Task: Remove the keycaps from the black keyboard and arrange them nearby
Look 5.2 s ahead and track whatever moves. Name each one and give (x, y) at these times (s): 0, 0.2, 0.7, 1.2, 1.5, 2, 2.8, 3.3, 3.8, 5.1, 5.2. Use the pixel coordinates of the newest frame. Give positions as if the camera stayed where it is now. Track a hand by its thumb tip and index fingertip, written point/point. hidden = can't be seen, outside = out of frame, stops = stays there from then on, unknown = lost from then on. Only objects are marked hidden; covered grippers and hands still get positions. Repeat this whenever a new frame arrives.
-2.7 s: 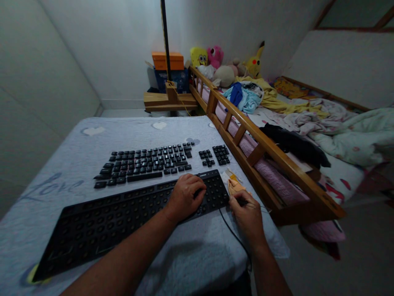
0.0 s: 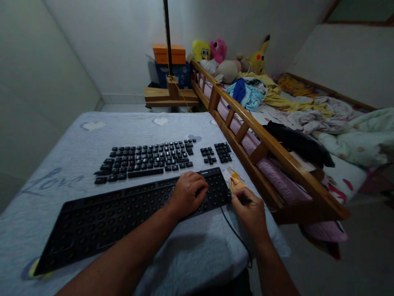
black-handled wire keycap puller: (243, 199) (252, 198) (234, 209) (235, 208) (241, 202) (230, 188) hidden hidden hidden (233, 185) (235, 186)
long black keycap: hidden hidden (220, 202) (220, 201) (224, 197) (218, 185) (232, 157) stops
left hand: (206, 188)/(208, 189) (206, 188)/(208, 189) (213, 198)/(219, 187) (213, 197)/(216, 195) (213, 195)/(217, 192) (210, 191)/(213, 180) (206, 189)/(212, 185) (207, 190)/(213, 186) (207, 190)/(213, 187) (205, 180)/(210, 170) (201, 179)/(206, 170)
right hand: (234, 194)/(234, 200) (239, 192)/(241, 199) (222, 202)/(222, 207) (223, 202)/(222, 207) (236, 196)/(227, 198) (224, 186)/(221, 185) (233, 157)/(233, 158) (232, 157)/(233, 156) (233, 157)/(232, 157) (230, 186)/(225, 181) (233, 186)/(228, 179)

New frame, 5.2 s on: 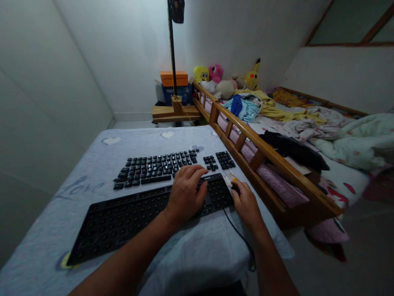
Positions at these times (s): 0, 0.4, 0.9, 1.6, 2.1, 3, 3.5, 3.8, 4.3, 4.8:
black keyboard: (154, 212) (155, 212) (157, 213) (158, 212) (158, 212) (158, 212) (158, 212) (162, 210) stops
black-handled wire keycap puller: (236, 189) (223, 194) (203, 208) (236, 184) (237, 185) (238, 187) (234, 187) stops
left hand: (205, 181)/(208, 173) (176, 199)/(180, 188) (185, 210)/(186, 202) (166, 197)/(169, 189) (167, 197)/(170, 190) (164, 197)/(169, 190) (107, 195)/(111, 191) (108, 196)/(113, 194) (105, 196)/(111, 194) (104, 197)/(110, 195)
right hand: (233, 189)/(229, 183) (221, 194)/(214, 185) (201, 211)/(194, 208) (234, 184)/(233, 181) (234, 183)/(232, 183) (235, 183)/(230, 180) (198, 186)/(194, 185) (199, 189)/(195, 187) stops

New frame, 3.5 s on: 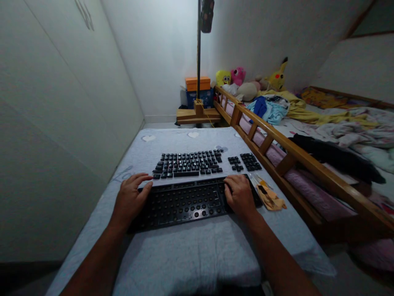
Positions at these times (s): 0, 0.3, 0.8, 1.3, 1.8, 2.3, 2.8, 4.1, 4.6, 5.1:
left hand: (151, 182)/(153, 180) (151, 183)/(153, 182) (149, 183)/(151, 183) (148, 184)/(150, 183) (138, 185)/(145, 180) (139, 183)/(143, 179) (141, 183)/(145, 179) (144, 182)/(147, 179) stops
right hand: (226, 184)/(222, 183) (226, 187)/(222, 185) (227, 187)/(222, 185) (228, 187)/(223, 186) (228, 187)/(223, 186) (227, 187)/(223, 186) (228, 187)/(222, 186) (228, 188)/(223, 186) (216, 181)/(211, 183) (217, 181)/(213, 180)

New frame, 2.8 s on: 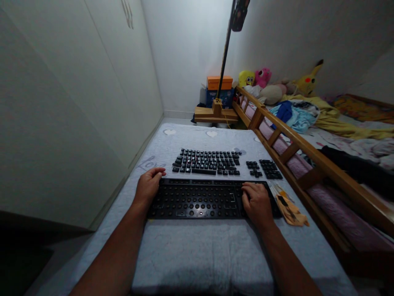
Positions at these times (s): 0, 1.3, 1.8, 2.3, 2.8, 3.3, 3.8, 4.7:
small black keycap: (183, 150) (183, 150) (183, 150) (183, 150) (183, 150) (183, 149) (184, 149) (164, 170)
left hand: (162, 173)/(165, 170) (165, 172)/(167, 170) (166, 172)/(167, 170) (166, 172)/(166, 170) (175, 149)/(177, 148) (179, 151)/(185, 148) (182, 151)/(185, 150) (164, 172)/(168, 168)
right hand: (245, 191)/(239, 189) (246, 192)/(239, 189) (234, 184)/(229, 184) (235, 183)/(230, 182) (238, 182)/(234, 181) stops

